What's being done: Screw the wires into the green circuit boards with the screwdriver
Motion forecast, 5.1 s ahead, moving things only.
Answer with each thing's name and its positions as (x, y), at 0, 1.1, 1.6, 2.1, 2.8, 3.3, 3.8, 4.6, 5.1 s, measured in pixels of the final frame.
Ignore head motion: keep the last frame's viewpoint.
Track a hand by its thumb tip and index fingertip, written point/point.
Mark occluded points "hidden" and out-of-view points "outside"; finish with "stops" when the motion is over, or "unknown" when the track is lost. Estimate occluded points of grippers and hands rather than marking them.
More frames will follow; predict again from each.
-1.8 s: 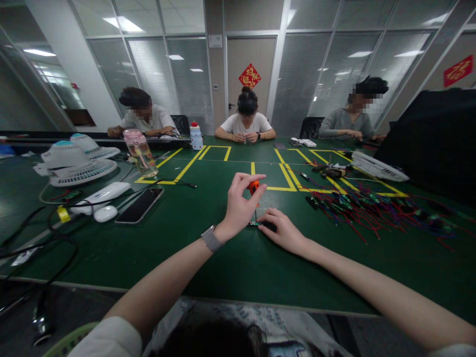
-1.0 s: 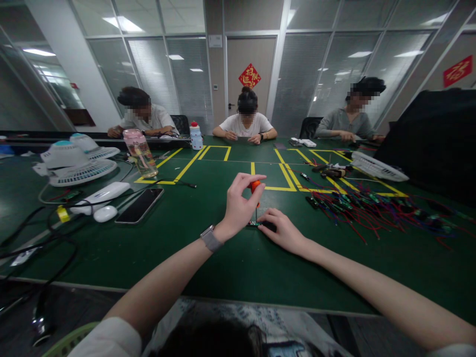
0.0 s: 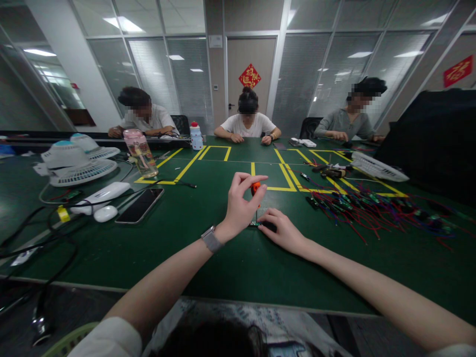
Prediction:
left hand: (262, 185)/(267, 179) (258, 184)/(266, 174) (260, 184)/(267, 176) (261, 185)/(267, 176) (258, 184)/(268, 175) (254, 182)/(265, 172) (256, 183)/(264, 169) (259, 184)/(266, 173) (259, 184)/(268, 173)

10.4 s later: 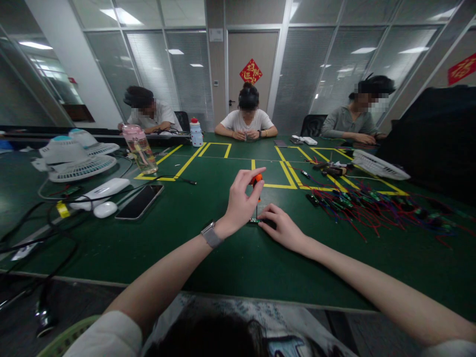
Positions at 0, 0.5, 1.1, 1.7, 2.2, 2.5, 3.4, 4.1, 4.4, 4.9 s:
orange and black screwdriver: (258, 192) (259, 194) (258, 193) (249, 188) (239, 172) (246, 205) stops
left hand: (262, 181)/(267, 170) (262, 182)/(269, 170) (264, 183)/(268, 172) (250, 172)/(249, 163) (244, 173)/(248, 154) (264, 221)/(255, 212) (252, 220)/(250, 215) (252, 211)/(252, 211) stops
right hand: (260, 223)/(257, 222) (260, 223)/(257, 222) (259, 224)/(256, 218) (259, 220)/(256, 213) (265, 209)/(264, 212) (269, 205)/(268, 207) (271, 204)/(269, 206) (260, 212)/(256, 213) (264, 208)/(255, 206) (257, 222)/(255, 217)

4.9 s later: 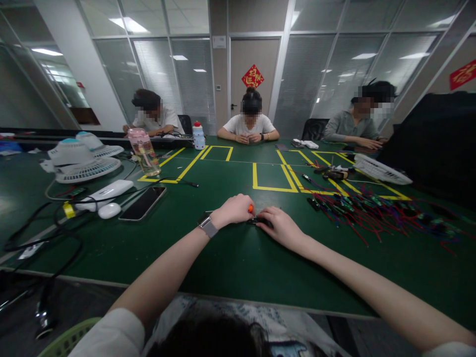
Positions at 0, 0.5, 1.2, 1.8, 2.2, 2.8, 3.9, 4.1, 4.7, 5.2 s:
orange and black screwdriver: (245, 209) (246, 207) (250, 213) (232, 218) (232, 218) (238, 175) (253, 193) (256, 196) (248, 195) (250, 196)
small green circuit board with wires: (256, 221) (283, 207) (301, 202) stops
small green circuit board with wires: (306, 178) (306, 178) (306, 178) hidden hidden (244, 218) (245, 225) stops
left hand: (251, 216)/(254, 216) (256, 211)/(257, 211) (260, 215)/(260, 215) (262, 218)/(262, 215) (263, 219)/(262, 216) (241, 173)/(244, 162) (261, 183)/(264, 181) (263, 181)/(272, 181) (257, 180)/(262, 175) (259, 181)/(262, 177)
right hand: (258, 225)/(256, 220) (285, 209)/(286, 211) (302, 192)/(310, 199) (306, 177)/(312, 179) unknown

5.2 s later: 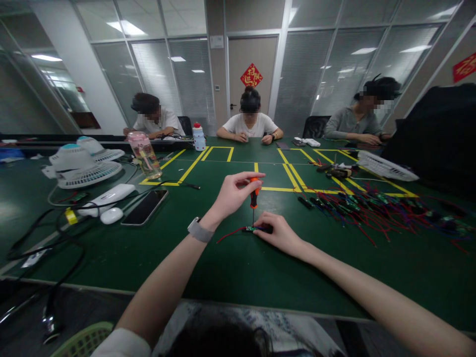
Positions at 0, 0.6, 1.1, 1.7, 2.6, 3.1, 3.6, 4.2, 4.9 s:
left hand: (262, 182)/(265, 178) (262, 182)/(267, 179) (263, 183)/(272, 178) (269, 189)/(273, 185) (263, 182)/(272, 178) (269, 187)/(271, 183) (260, 181)/(268, 175) (270, 190)/(271, 182) (263, 183)/(274, 179)

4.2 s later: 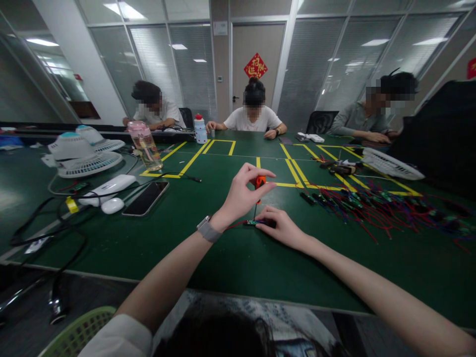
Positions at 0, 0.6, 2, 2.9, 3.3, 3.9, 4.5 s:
left hand: (275, 184)/(276, 176) (267, 177)/(279, 173) (264, 176)/(273, 167) (265, 176)/(276, 168) (268, 177)/(277, 170) (270, 180)/(278, 173) (267, 177)/(272, 170)

